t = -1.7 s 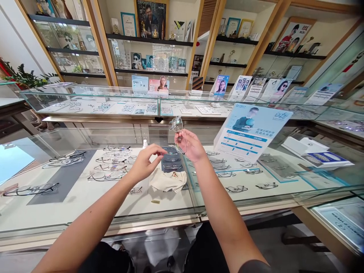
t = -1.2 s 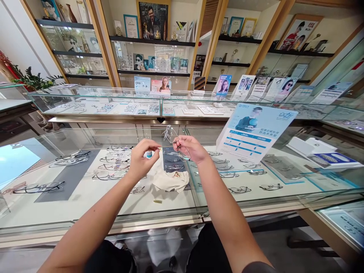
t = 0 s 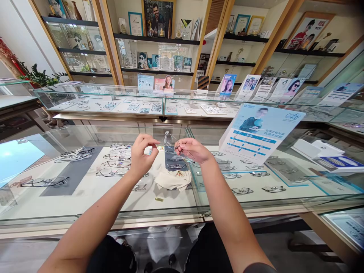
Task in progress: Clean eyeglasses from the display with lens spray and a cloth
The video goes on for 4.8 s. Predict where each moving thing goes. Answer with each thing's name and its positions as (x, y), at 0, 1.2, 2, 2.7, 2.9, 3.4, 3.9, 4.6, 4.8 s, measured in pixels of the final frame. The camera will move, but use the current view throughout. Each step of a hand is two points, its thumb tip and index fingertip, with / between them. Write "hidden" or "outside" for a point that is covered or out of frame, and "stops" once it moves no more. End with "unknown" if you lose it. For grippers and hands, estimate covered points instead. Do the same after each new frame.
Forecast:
dark half-rim eyeglasses: (169, 141) (172, 135) (158, 86) (162, 89) (164, 89) (165, 89) stops
left hand: (154, 146)/(160, 144) (166, 137)/(156, 121) (149, 98)/(124, 72) (160, 103)/(132, 77) (159, 101)/(135, 76) (153, 97)/(137, 77) stops
right hand: (179, 146)/(179, 150) (194, 109)/(185, 122) (188, 104)/(188, 81) (182, 101)/(192, 77) (185, 99)/(194, 78) (186, 97)/(193, 81) (187, 98)/(195, 81) stops

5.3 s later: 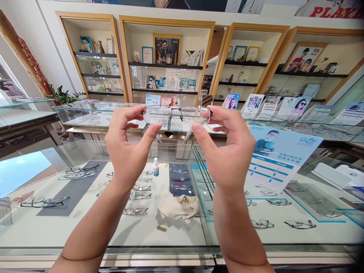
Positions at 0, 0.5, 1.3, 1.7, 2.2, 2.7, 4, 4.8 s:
dark half-rim eyeglasses: (176, 116) (177, 116) (177, 117) (173, 118) (171, 118) (171, 118) (174, 113) (167, 112)
left hand: (162, 124)/(148, 107) (163, 125)/(149, 108) (164, 126)/(149, 110) (165, 129)/(148, 110) (165, 127)/(147, 110) (165, 129)/(147, 111) (164, 124)/(147, 104) (163, 124)/(139, 104)
right hand: (195, 126)/(205, 110) (196, 126)/(206, 110) (197, 126)/(204, 111) (194, 127)/(200, 111) (193, 126)/(198, 111) (193, 126)/(198, 111) (194, 124)/(203, 107) (188, 127)/(196, 106)

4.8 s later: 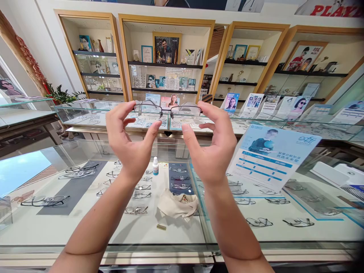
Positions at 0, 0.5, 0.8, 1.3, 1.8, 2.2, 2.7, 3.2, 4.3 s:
dark half-rim eyeglasses: (166, 111) (168, 114) (170, 115) (171, 114) (168, 114) (173, 116) (169, 120) (169, 135) (85, 196)
left hand: (162, 123)/(138, 103) (166, 131)/(134, 107) (167, 131)/(135, 107) (166, 126)/(140, 105) (164, 126)/(135, 101) (167, 124)/(147, 108) (168, 127)/(143, 102) (173, 139)/(165, 111) (115, 198)/(116, 189)
right hand: (187, 126)/(195, 105) (202, 117)/(196, 102) (205, 113)/(203, 97) (207, 113)/(199, 107) (205, 114)/(199, 109) (202, 110)/(191, 106) (196, 114)/(188, 111) (180, 132)/(180, 133) (122, 177)/(121, 183)

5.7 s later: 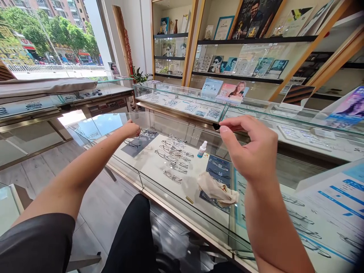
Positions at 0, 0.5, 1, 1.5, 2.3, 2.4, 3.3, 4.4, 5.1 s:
dark half-rim eyeglasses: (132, 143) (142, 136) stops
thin metal-frame eyeglasses: (147, 134) (147, 134) (147, 134) (149, 133) (157, 120) (172, 115) (232, 144) (224, 150) (223, 150)
left hand: (136, 137)/(136, 137) (134, 137)/(135, 137) (141, 131)/(144, 131) (144, 134)/(144, 134) (154, 122)/(152, 123) (167, 122)/(164, 124) (206, 145)/(214, 145) (209, 150)/(214, 149) (211, 149)/(214, 148)
right hand: (223, 129)/(220, 129) (225, 127)/(223, 131) (232, 126)/(228, 130) (232, 125)/(228, 130) (215, 133)/(213, 138) (204, 137)/(202, 141) (226, 148)/(226, 153) (222, 150)/(223, 156) (221, 150)/(222, 157)

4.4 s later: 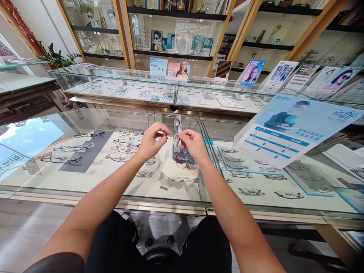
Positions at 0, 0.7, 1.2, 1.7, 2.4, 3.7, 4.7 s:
left hand: (165, 137)/(169, 135) (166, 136)/(169, 134) (166, 138)/(170, 135) (165, 137)/(170, 137) (166, 138)/(170, 137) (170, 134)/(167, 139) (176, 136)/(171, 141)
right hand: (176, 133)/(180, 138) (176, 134)/(179, 139) (175, 134)/(178, 140) (173, 134)/(178, 140) (173, 135)/(177, 141) (191, 128)/(191, 131) (178, 136)/(184, 124)

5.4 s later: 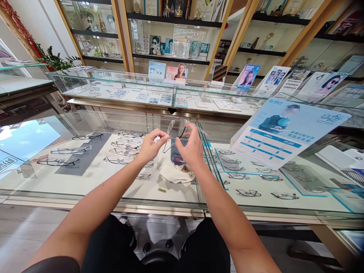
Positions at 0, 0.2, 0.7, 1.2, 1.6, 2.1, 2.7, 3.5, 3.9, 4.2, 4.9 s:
thin metal-frame eyeglasses: (171, 134) (171, 134) (171, 135) (173, 136) (170, 134) (160, 129) (170, 136) (172, 143) stops
left hand: (171, 136)/(167, 141) (171, 137)/(168, 140) (173, 139)/(170, 143) (175, 141)/(172, 144) (172, 137)/(170, 140) (162, 128)/(160, 132) (169, 138)/(166, 142) (171, 146)/(168, 151) stops
right hand: (178, 139)/(185, 125) (178, 139)/(187, 125) (180, 140)/(185, 120) (180, 141)/(181, 121) (182, 143)/(182, 117) (179, 146)/(173, 128) (174, 142)/(174, 142) (166, 153)/(168, 154) (166, 150)/(170, 152) stops

